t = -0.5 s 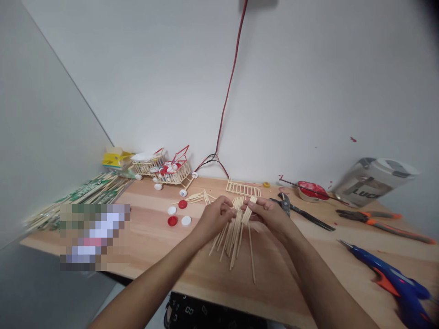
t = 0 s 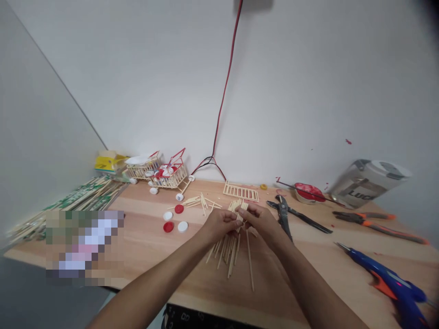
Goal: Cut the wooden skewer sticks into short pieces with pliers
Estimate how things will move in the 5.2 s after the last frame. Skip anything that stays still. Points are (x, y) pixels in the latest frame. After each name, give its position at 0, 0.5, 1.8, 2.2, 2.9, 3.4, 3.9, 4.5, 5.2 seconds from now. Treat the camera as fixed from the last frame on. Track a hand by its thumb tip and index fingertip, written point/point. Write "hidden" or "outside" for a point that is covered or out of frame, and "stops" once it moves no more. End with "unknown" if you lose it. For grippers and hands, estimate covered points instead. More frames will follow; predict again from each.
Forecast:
bundle of medium-length wooden sticks: (241, 218) (241, 219) (254, 218) (255, 218) (255, 218) hidden hidden hidden hidden
pile of long wooden skewers: (227, 247) (227, 247) (229, 226) (227, 231) (228, 231) (222, 236) stops
left hand: (245, 223)/(241, 229) (242, 222)/(242, 231) (240, 236)/(238, 238) (223, 218)/(228, 218) (228, 224)/(229, 212) (192, 220)/(190, 211) (171, 211)/(173, 211) (190, 205)/(192, 206) (193, 205)/(192, 208)
right hand: (238, 211)/(241, 218) (239, 213)/(246, 222) (254, 221)/(256, 222) (257, 220)/(258, 222) (255, 218)/(260, 219) (253, 209)/(253, 212) (249, 211)/(248, 214) (247, 212)/(246, 216) (241, 213)/(239, 215)

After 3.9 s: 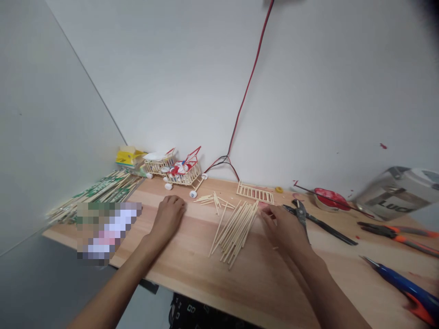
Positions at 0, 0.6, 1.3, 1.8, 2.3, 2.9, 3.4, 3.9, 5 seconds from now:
small bunch of short wooden sticks: (204, 198) (206, 198) (202, 202) (194, 207) (193, 210) (205, 209) (205, 211) (206, 201) (203, 196)
few short wooden sticks: (219, 202) (219, 202) (219, 202) (219, 202) (212, 201) (215, 204) (214, 203) (214, 208) (203, 213)
left hand: (186, 207)/(188, 207) (204, 202)/(205, 203) (207, 203)/(206, 205) (200, 199)/(200, 199) (199, 196)/(197, 198) (212, 197)/(209, 196) (210, 198)/(208, 200) (211, 200)/(214, 199) (201, 190)/(200, 189)
right hand: (266, 213)/(264, 216) (264, 214)/(261, 218) (257, 215)/(254, 216) (226, 204)/(224, 208) (214, 201)/(215, 202) (218, 209)/(217, 211) (217, 207)/(219, 210) (221, 207)/(222, 210) (213, 218)/(212, 221)

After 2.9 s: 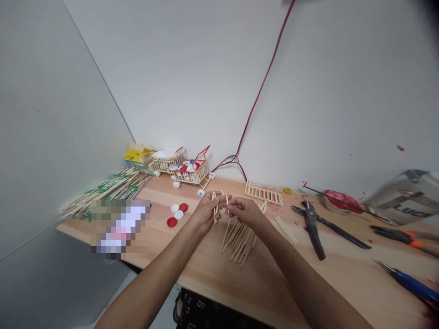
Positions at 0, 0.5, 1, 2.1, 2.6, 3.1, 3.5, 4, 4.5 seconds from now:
small bunch of short wooden sticks: (215, 207) (214, 210) (216, 200) (214, 194) (218, 199) (245, 207) stops
few short wooden sticks: (227, 203) (226, 202) (226, 207) (217, 211) stops
left hand: (223, 195)/(219, 195) (220, 197)/(217, 199) (221, 199)/(223, 198) (212, 188)/(210, 188) (221, 193)/(216, 187) (252, 202)/(247, 196) (257, 204)/(251, 196) (254, 207)/(251, 199) (253, 211)/(252, 198)
right hand: (228, 208)/(227, 210) (227, 206)/(229, 209) (231, 206)/(231, 209) (222, 217)/(222, 220) (222, 218)/(226, 188) (241, 219)/(241, 193) (244, 216)/(243, 193) (244, 219)/(240, 198) (245, 220)/(243, 197)

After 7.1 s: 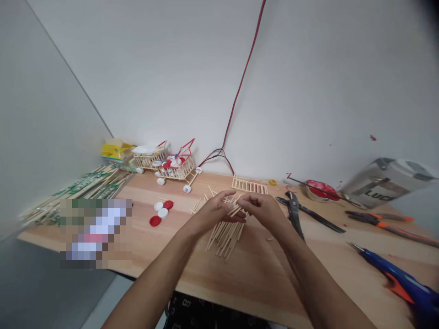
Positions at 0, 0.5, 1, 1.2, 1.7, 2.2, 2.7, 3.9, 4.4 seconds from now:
small bunch of short wooden sticks: (235, 206) (229, 197) (227, 200) (228, 199) (217, 194) (220, 200) (226, 207) (226, 201) (233, 207)
left hand: (235, 204)/(237, 193) (234, 200)/(235, 206) (229, 201)/(228, 205) (227, 197)/(227, 201) (221, 191)/(219, 198) (225, 199)/(221, 208) (230, 211)/(222, 220) (226, 203)/(228, 199) (234, 206)/(238, 210)
right hand: (240, 202)/(240, 207) (239, 194)/(236, 199) (234, 200)/(233, 207) (240, 195)/(237, 202) (219, 207)/(218, 210) (225, 210)/(223, 199) (230, 206)/(228, 203) (243, 197)/(244, 202) (238, 202)/(239, 204)

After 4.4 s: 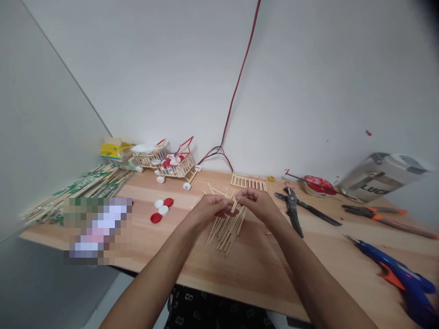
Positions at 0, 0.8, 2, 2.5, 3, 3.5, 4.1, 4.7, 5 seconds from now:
black cutting pliers: (298, 207) hidden (298, 202) (269, 208) (249, 207) (247, 209) (244, 209) stops
left hand: (233, 201)/(237, 206) (234, 202)/(231, 204) (232, 201)/(230, 204) (231, 200)/(232, 202) (231, 199)/(231, 202) (228, 203)/(229, 206) stops

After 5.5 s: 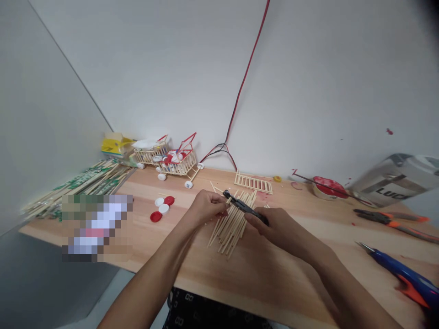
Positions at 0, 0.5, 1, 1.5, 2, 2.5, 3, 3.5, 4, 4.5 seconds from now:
black cutting pliers: (246, 208) (243, 205) (240, 203) (240, 203) (246, 196) (250, 200) (254, 200) stops
small bunch of short wooden sticks: (228, 201) (225, 196) (222, 192) (223, 193) (223, 191) (222, 192) (180, 196) (178, 198) (177, 199) hidden
left hand: (230, 206)/(230, 211) (223, 202)/(227, 206) (221, 199)/(223, 204) (221, 197)/(224, 201) (226, 194)/(226, 195) (227, 194)/(227, 195) (180, 199)/(177, 206) (173, 203)/(173, 206) (176, 203)/(174, 205) (194, 203)/(193, 205)
right hand: (246, 214)/(259, 229) (242, 212)/(258, 226) (238, 208)/(251, 222) (239, 208)/(250, 220) (243, 201)/(252, 218) (251, 201)/(254, 223) (257, 199)/(255, 221) stops

